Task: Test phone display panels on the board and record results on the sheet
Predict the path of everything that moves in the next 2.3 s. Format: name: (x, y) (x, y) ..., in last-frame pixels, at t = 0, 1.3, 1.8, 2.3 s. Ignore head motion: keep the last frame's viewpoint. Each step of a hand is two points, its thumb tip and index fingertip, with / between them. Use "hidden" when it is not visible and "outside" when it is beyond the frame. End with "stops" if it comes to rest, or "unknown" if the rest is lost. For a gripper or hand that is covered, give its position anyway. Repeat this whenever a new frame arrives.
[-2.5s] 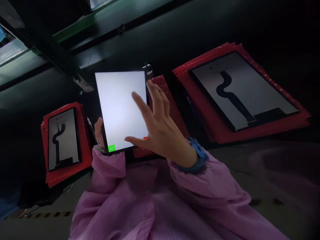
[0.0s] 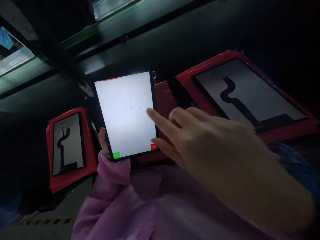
right hand: (156, 137)/(147, 112) (136, 107)/(121, 94) (130, 131)/(108, 102) (126, 124)/(113, 111)

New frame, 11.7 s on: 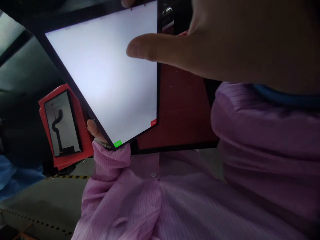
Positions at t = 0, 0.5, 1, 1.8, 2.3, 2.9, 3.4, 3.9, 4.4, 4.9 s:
display panel with black ribbon cable: hidden hidden (161, 102) (158, 106) (157, 105) (190, 87) (161, 88) (160, 92) stops
orange test board flex cable: hidden hidden hidden (112, 89) (112, 89) (112, 89) (112, 89) (112, 89) (123, 84) (120, 96)

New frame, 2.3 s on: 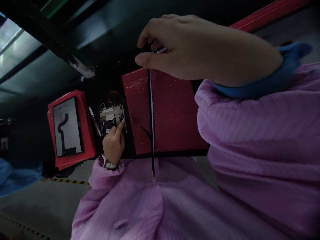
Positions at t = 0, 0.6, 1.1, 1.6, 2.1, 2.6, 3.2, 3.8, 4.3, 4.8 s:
display panel with black ribbon cable: (151, 113) (180, 100) (157, 98) (158, 102) (157, 104) (157, 104) (157, 104) (157, 104) (160, 102) (156, 99)
red bubble wrap sleeve: (162, 110) (162, 110) (162, 110) (162, 110) (162, 110) (162, 110) (162, 110) (162, 110) (160, 104) (153, 100)
orange test board flex cable: (114, 97) (114, 97) (114, 97) (114, 97) (124, 94) (120, 105) (126, 109) (126, 108) (107, 90) (107, 90)
left hand: (119, 131)/(123, 120) (137, 142)/(144, 135) (135, 138)/(133, 137) (128, 122)/(130, 117) (129, 96)/(131, 91) (126, 100)/(126, 98) (129, 108)/(130, 111) (130, 107)/(132, 110) (115, 96)/(84, 78) (157, 138)/(162, 117)
right hand: (137, 62)/(138, 51) (196, 49)/(197, 7) (167, 62)/(167, 49) (169, 66)/(172, 54) (133, 102)/(128, 92) (127, 104)/(130, 109) (135, 108)/(135, 110) (133, 107)/(136, 110) (167, 61)/(166, 59) (178, 39)/(172, 44)

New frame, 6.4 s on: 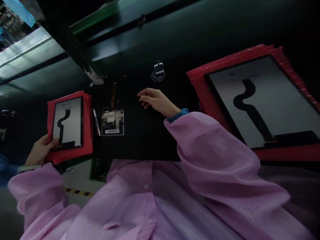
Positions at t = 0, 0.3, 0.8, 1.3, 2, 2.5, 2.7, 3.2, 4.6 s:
display panel with black ribbon cable: (262, 101) (262, 101) (262, 101) (262, 101) (257, 107) (207, 127) (166, 121) (157, 123) (151, 115)
red bubble wrap sleeve: (260, 104) (260, 104) (260, 104) (260, 104) (249, 109) (198, 128) (161, 123) (153, 123) (148, 117)
left hand: (62, 136)/(59, 135) (60, 138)/(54, 136) (140, 158)/(142, 149) (155, 155)/(164, 155) (194, 151)/(195, 143) (182, 140)/(171, 137) (149, 141)/(144, 137) (140, 136)/(136, 131) (140, 144)/(140, 129)
right hand: (141, 98)/(138, 97) (140, 101)/(136, 102) (140, 112)/(136, 111) (229, 147)/(232, 136) (229, 144)/(220, 144) (188, 168)/(186, 163) (200, 157)/(207, 146) (184, 145)/(191, 130) (154, 106)/(151, 100)

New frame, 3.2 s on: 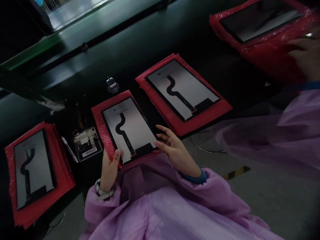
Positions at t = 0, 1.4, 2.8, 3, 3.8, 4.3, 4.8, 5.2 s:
display panel with black ribbon cable: (129, 131) (121, 126) stops
red bubble wrap sleeve: (126, 132) (119, 129) (121, 126) stops
orange test board flex cable: (79, 116) (79, 116) (69, 119) (74, 119) (96, 127) (105, 128) stops
left hand: (117, 149)/(114, 146) (122, 156)/(117, 142) (71, 121)/(84, 120) (74, 121)/(86, 121) (96, 125)/(100, 125) (102, 129)/(105, 132) stops
right hand: (154, 141)/(155, 127) (118, 118)/(115, 114) unknown

